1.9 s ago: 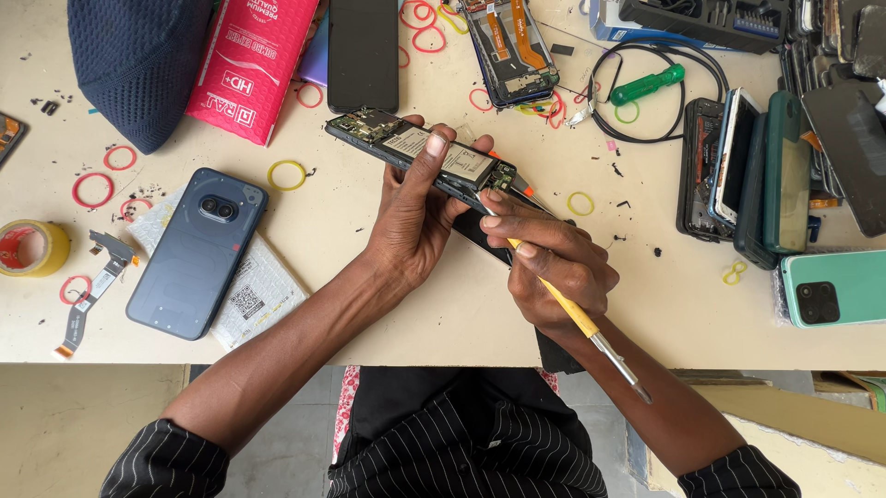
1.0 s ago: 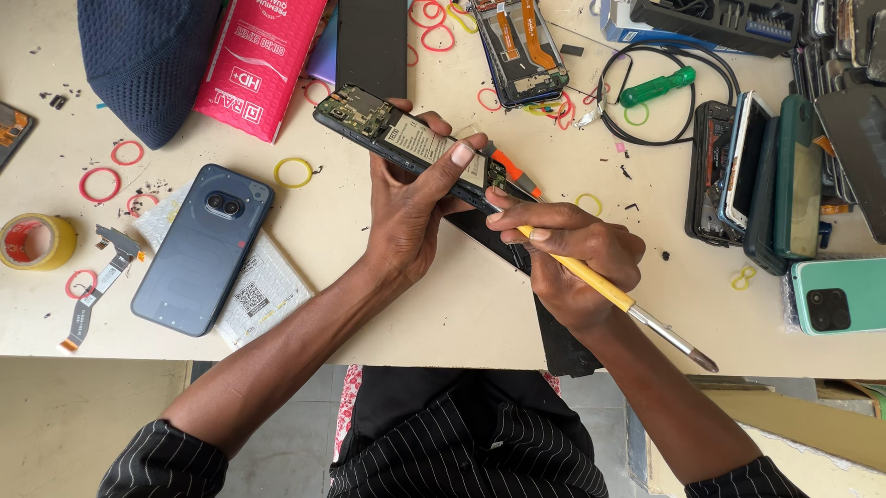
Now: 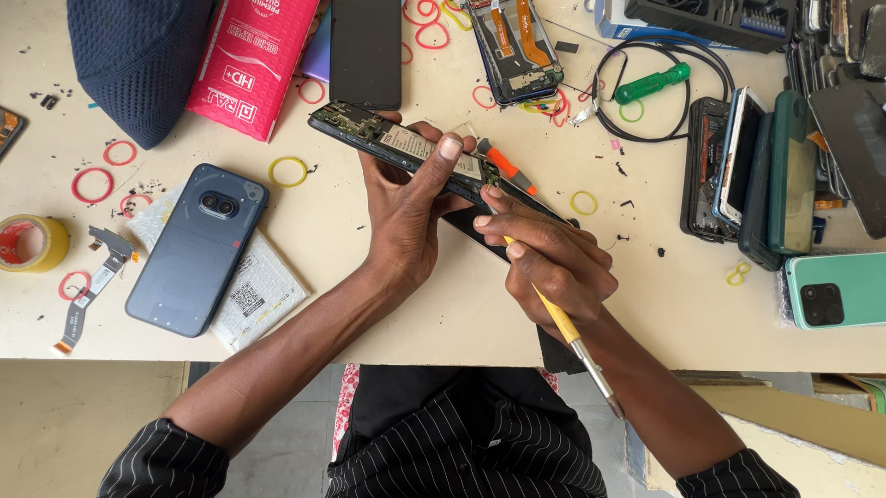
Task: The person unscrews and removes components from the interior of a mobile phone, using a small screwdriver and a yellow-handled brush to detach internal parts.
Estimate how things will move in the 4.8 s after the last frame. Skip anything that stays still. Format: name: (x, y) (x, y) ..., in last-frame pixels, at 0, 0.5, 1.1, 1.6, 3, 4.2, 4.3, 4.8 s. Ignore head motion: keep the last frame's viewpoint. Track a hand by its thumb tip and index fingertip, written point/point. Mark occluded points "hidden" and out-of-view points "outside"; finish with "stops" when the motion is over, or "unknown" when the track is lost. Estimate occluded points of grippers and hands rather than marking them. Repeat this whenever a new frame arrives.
opened phone with exposed battery: (407, 147) (417, 147) (417, 148) (408, 147) (471, 269) (479, 264) (477, 257) (470, 244)
yellow-handled brush: (565, 325) (608, 291) (606, 303) (619, 286) (600, 128) (564, 94) (545, 84) (525, 72)
black phone screen panel: (556, 353) (556, 353) (556, 353) (556, 353) (599, 259) (621, 139) (594, 130) (587, 116)
left hand: (451, 144)/(401, 113) (443, 130)/(417, 113) (460, 149)/(421, 110) (438, 140)/(405, 108) (515, 205)/(522, 190) (504, 191)/(502, 180) (493, 181)/(492, 172) (483, 179)/(467, 139)
right hand: (511, 233)/(514, 239) (520, 219)/(540, 217) (514, 220)/(540, 229) (520, 213)/(551, 216) (580, 257)/(592, 172) (630, 120)/(616, 112) (573, 146)/(589, 98) (506, 165)/(583, 98)

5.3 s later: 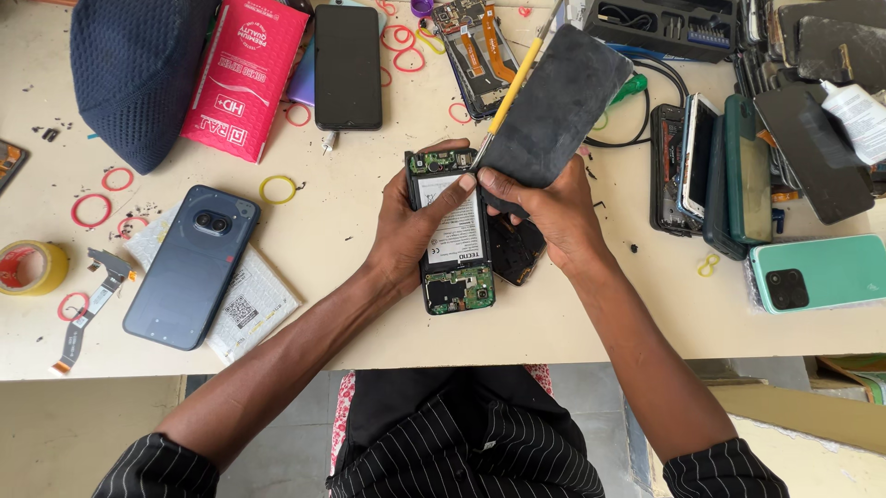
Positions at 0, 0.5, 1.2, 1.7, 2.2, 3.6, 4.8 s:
opened phone with exposed battery: (450, 231) (448, 231) (451, 248) (439, 247) (453, 254) (449, 245) (446, 241)
yellow-handled brush: (516, 86) (513, 87) (543, 114) (525, 102) (630, 53) (583, 170) (583, 170)
black phone screen panel: (554, 120) (549, 127) (556, 166) (506, 195) (539, 191) (538, 121) (529, 124)
left hand: (471, 183)/(465, 151) (476, 197)/(467, 147) (495, 224)/(487, 180) (479, 217)/(470, 168) (494, 228)/(487, 186) (390, 146)/(481, 161) (431, 155)/(474, 158)
right hand: (482, 177)/(500, 159) (486, 194)/(497, 169) (535, 144)/(546, 120) (496, 136)/(513, 123) (585, 85)/(563, 104) (482, 202)/(479, 184) (476, 210)/(474, 192)

